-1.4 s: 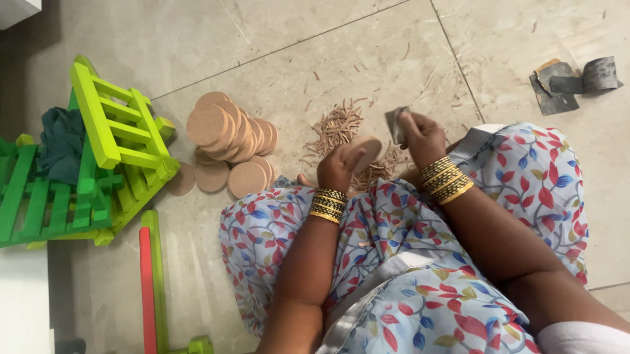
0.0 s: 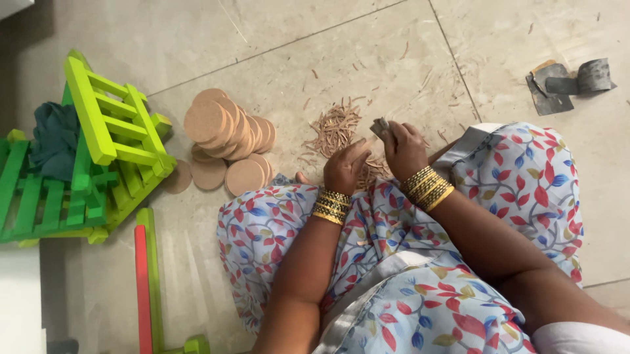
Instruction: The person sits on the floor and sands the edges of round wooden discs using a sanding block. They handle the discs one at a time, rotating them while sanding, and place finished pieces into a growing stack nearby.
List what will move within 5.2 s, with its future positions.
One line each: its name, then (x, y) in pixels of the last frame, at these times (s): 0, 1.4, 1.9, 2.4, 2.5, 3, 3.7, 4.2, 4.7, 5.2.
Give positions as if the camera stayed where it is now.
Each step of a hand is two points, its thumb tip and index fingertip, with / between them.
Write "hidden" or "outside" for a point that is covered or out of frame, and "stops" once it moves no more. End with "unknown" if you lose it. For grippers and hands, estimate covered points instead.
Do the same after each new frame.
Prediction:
folded sandpaper piece: (381, 129) (384, 137) (386, 136) (379, 140) (372, 141) (315, 169) (304, 160) (305, 156) (303, 154) (302, 149)
round wooden disc: (361, 150) (355, 152) (277, 157) (242, 180) (237, 169) stops
round wooden disc: hidden hidden hidden hidden hidden hidden (527, 264) (522, 189) (482, 112) (465, 100)
tall stack of wooden discs: hidden (607, 288) (607, 288) (607, 288) (607, 288) (607, 288) (562, 267) (562, 193) (528, 110) (512, 98)
gray sandpaper roll: (594, 76) (594, 76) (594, 76) (594, 76) (594, 76) (594, 76) (594, 76) (594, 76) (553, 80) (548, 44)
left hand: (367, 154)/(361, 142) (356, 147)/(348, 138) (276, 153)/(269, 161) (243, 140)/(225, 169) (303, 129)/(279, 130) (315, 154)/(321, 152) (306, 148)/(307, 145) (307, 144)/(307, 144) (308, 142)/(307, 141) (307, 137)/(307, 136)
right hand: (382, 134)/(384, 131) (385, 133)/(390, 131) (383, 132)/(387, 139) (379, 141)/(381, 134) (371, 145)/(377, 133) (526, 169)/(537, 159) (509, 280)/(565, 277) (515, 210)/(566, 207) (499, 119)/(543, 114) (490, 263)/(521, 246)

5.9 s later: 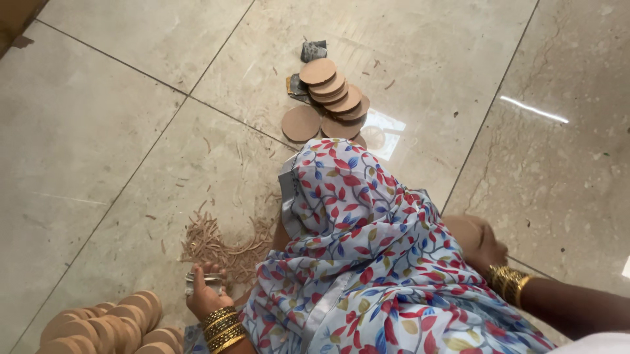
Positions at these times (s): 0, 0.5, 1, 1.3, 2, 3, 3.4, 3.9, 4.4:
folded sandpaper piece: (202, 283) (205, 281) (207, 273) (206, 267) (208, 245) (203, 219) (219, 194) (227, 186) (223, 171)
round wooden disc: (300, 123) (300, 123) (300, 123) (300, 123) (248, 99) (219, 176) (217, 183) (230, 198) (221, 207)
short stack of wooden discs: (463, 236) (417, 184) (368, 134) (330, 109) (320, 88) stops
left hand: (189, 267)/(191, 265) (197, 268)/(199, 265) (200, 262)/(201, 260) (204, 257)/(203, 254) (194, 239)/(207, 234) (196, 217)/(217, 213) (214, 217)/(209, 202) (210, 199)/(221, 199) (204, 209)/(211, 209)
right hand: (453, 245)/(491, 224) (414, 193)/(451, 171) (358, 139)/(379, 130) (326, 111)/(331, 103) (250, 116)/(263, 85) (224, 202)/(215, 190) (216, 195)/(213, 186) (217, 199)/(223, 182) (215, 171)/(215, 170)

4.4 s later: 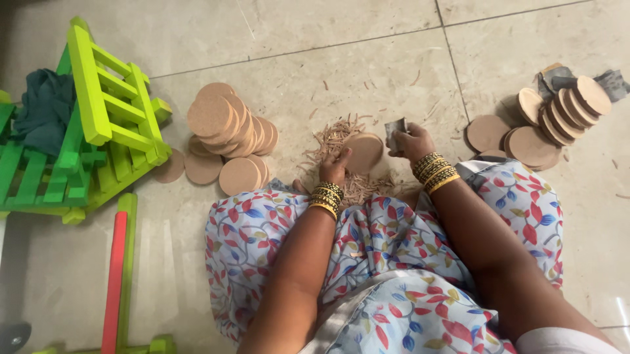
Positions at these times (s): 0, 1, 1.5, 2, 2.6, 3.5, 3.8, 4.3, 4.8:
folded sandpaper piece: (395, 133) (379, 174) (379, 172) (380, 176) (384, 170) (373, 176) (374, 180) (380, 175) (370, 184)
round wooden disc: (361, 153) (354, 173) (352, 174) (357, 182) (359, 185) (361, 192) (360, 199) (346, 176) (350, 171)
left hand: (349, 142)/(349, 145) (338, 146)/(340, 161) (333, 148)/(345, 159) (345, 152)/(346, 172) (348, 154)/(343, 174) (350, 162)/(348, 170) (355, 168)/(353, 173) (322, 150)/(333, 166) (330, 151)/(336, 166)
right hand: (391, 127)/(389, 125) (377, 163)/(367, 166) (383, 158)/(373, 163) (377, 164)/(372, 177) (390, 159)/(377, 164) (375, 174)/(369, 179) (369, 174)/(364, 183) (390, 160)/(378, 166) (372, 173)/(365, 184)

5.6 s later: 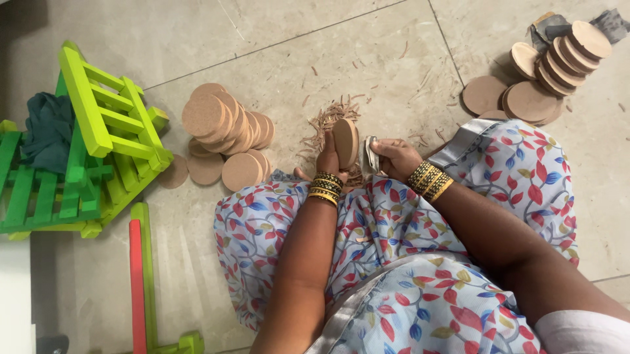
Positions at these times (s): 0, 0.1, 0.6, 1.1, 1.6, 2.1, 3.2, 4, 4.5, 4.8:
round wooden disc: (345, 144) (344, 141) (351, 148) (347, 146) (346, 146) (347, 145) (349, 150) (349, 162) (341, 151) (348, 151)
left hand: (323, 128)/(339, 132) (321, 126)/(339, 130) (334, 125)/(337, 143) (326, 126)/(335, 137) (324, 131)/(341, 136) (323, 132)/(334, 142) (332, 130)/(341, 147) (325, 132)/(337, 143) (315, 135)/(332, 143) (328, 134)/(345, 142)
right hand: (374, 141)/(366, 148) (375, 137)/(368, 148) (375, 138)/(368, 149) (379, 137)/(369, 146) (371, 143)/(372, 158) (364, 152)/(363, 162) (371, 142)/(362, 130) (368, 147)/(368, 159) (368, 148)/(365, 158) (370, 139)/(365, 156)

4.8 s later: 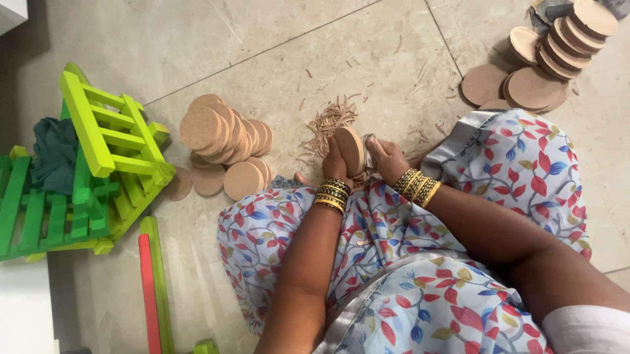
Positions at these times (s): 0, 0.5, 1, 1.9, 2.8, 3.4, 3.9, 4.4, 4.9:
folded sandpaper piece: (369, 149) (367, 150) (372, 146) (358, 150) (352, 156) (355, 162) (367, 142) (374, 148) (364, 156)
round wooden disc: (348, 150) (346, 145) (348, 140) (341, 152) (338, 151) (338, 152) (343, 152) (334, 152) (334, 152)
left hand: (326, 135)/(345, 142) (325, 140)/(342, 145) (331, 137)/(346, 141) (321, 134)/(340, 135) (316, 135)/(341, 140) (312, 137)/(345, 136) (316, 136)/(347, 136) (306, 141)/(329, 135) (306, 140)/(330, 133)
right hand: (368, 137)/(365, 154) (369, 145)/(365, 157) (371, 135)/(369, 150) (360, 154)/(354, 141) (356, 161)/(351, 149) (358, 167)/(350, 155) (371, 141)/(367, 146) (385, 159)/(372, 147) (373, 163)/(360, 151)

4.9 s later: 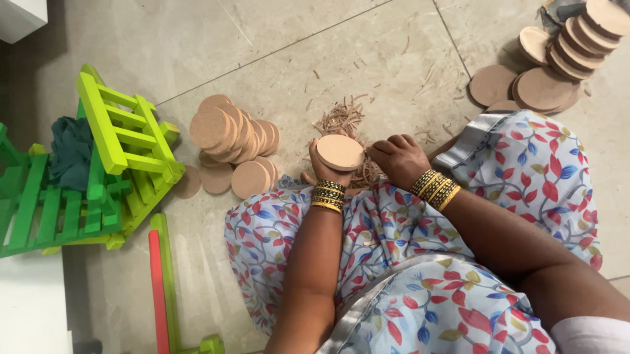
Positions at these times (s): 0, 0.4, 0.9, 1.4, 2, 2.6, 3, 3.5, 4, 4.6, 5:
folded sandpaper piece: (371, 155) (372, 158) (368, 152) (359, 166) (360, 183) (400, 129) (375, 145) (393, 135) (418, 113) hidden hidden
round wooden disc: (341, 152) (340, 152) (349, 153) (357, 154) (351, 156) (367, 136) (356, 135) (272, 161) (239, 183) stops
left hand: (313, 140)/(337, 133) (312, 140)/(336, 133) (327, 133)/(347, 129) (347, 133)/(362, 130) (335, 133)/(352, 133) (351, 139)/(355, 140) (354, 143)/(362, 144) (278, 161)/(286, 161) (285, 148)/(278, 148) (317, 142)/(312, 136) (313, 138)/(309, 133)
right hand: (380, 163)/(367, 151) (380, 167)/(366, 154) (374, 158)/(366, 142) (368, 170)/(354, 159) (371, 192)/(357, 179) (401, 120)/(394, 124) (371, 142)/(372, 138) (390, 128)/(395, 126) (419, 101)/(415, 105) (521, 61)/(522, 55) (564, 188)/(565, 178)

